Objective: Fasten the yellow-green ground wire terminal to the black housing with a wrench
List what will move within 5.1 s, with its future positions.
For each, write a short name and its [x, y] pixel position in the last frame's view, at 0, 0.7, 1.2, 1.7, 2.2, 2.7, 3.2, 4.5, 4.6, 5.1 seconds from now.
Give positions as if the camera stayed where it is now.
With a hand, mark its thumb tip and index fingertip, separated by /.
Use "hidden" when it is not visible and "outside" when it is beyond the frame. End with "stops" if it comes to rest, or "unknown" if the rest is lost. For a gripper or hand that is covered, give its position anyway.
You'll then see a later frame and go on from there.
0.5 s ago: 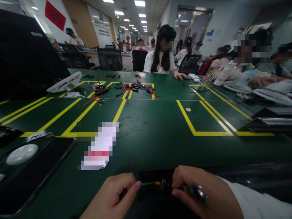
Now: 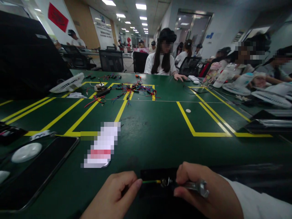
silver open-end wrench: [188, 186] [183, 180] [186, 187] [184, 182] [187, 187] [183, 186] [187, 180] [184, 182] [183, 182] [184, 186]
right hand: [175, 186]/[183, 189] [179, 185]/[177, 186] [179, 189]/[177, 192] [180, 185]/[177, 189] [177, 190]/[178, 191] [177, 189]/[176, 194] [178, 184]/[180, 187] [175, 185]/[176, 186] [173, 186]/[175, 186] [176, 190]/[174, 195]

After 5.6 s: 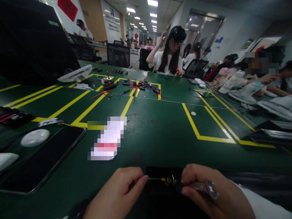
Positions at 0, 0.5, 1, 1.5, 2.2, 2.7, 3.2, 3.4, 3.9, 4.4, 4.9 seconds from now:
silver open-end wrench: [194, 186] [191, 186] [195, 180] [191, 185] [196, 181] [193, 187] [193, 182] [197, 183] [191, 185] [196, 174] [190, 185]
right hand: [184, 187]/[186, 189] [183, 188]/[183, 195] [186, 183]/[186, 186] [180, 187]/[182, 190] [187, 186]/[188, 190] [182, 187]/[184, 192] [185, 186]/[186, 189] [185, 188]/[187, 185] [181, 187]/[182, 192] [184, 180]/[186, 183] [179, 187]/[182, 189]

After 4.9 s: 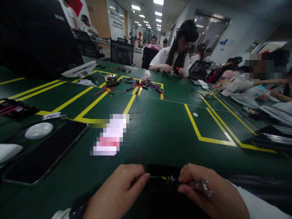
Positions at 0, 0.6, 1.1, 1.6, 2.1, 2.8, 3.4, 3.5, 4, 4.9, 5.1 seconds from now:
silver open-end wrench: [192, 184] [195, 178] [192, 187] [192, 183] [194, 185] [195, 178] [193, 185] [192, 185] [197, 181] [196, 176] [196, 183]
right hand: [181, 185]/[183, 188] [184, 183]/[187, 185] [180, 189]/[184, 190] [185, 185]/[185, 190] [181, 190]/[184, 188] [185, 182]/[187, 186] [181, 186]/[182, 189] [181, 186]/[183, 192] [185, 181]/[188, 183] [183, 182]/[186, 185] [181, 187]/[186, 186]

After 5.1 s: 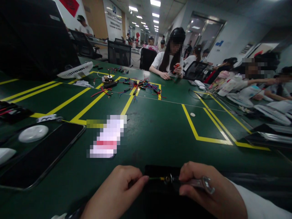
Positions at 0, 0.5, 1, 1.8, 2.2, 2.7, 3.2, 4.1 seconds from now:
silver open-end wrench: [193, 182] [190, 185] [194, 178] [189, 176] [191, 183] [188, 180] [194, 184] [213, 201]
right hand: [179, 187]/[183, 186] [179, 189]/[179, 192] [182, 182]/[186, 184] [181, 180]/[182, 186] [180, 185]/[181, 189] [180, 185]/[180, 192] [179, 186]/[183, 192] [196, 197]/[195, 202]

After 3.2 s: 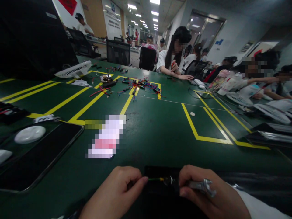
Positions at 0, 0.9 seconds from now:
silver open-end wrench: [193, 185] [214, 202]
right hand: [179, 187]/[183, 193] [196, 198]/[195, 204]

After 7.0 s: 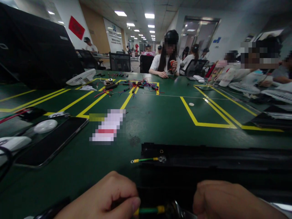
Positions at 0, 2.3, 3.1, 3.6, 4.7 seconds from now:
silver open-end wrench: [187, 215] [213, 217] outside outside outside
right hand: [199, 218]/outside [193, 214]/[188, 218] outside outside outside

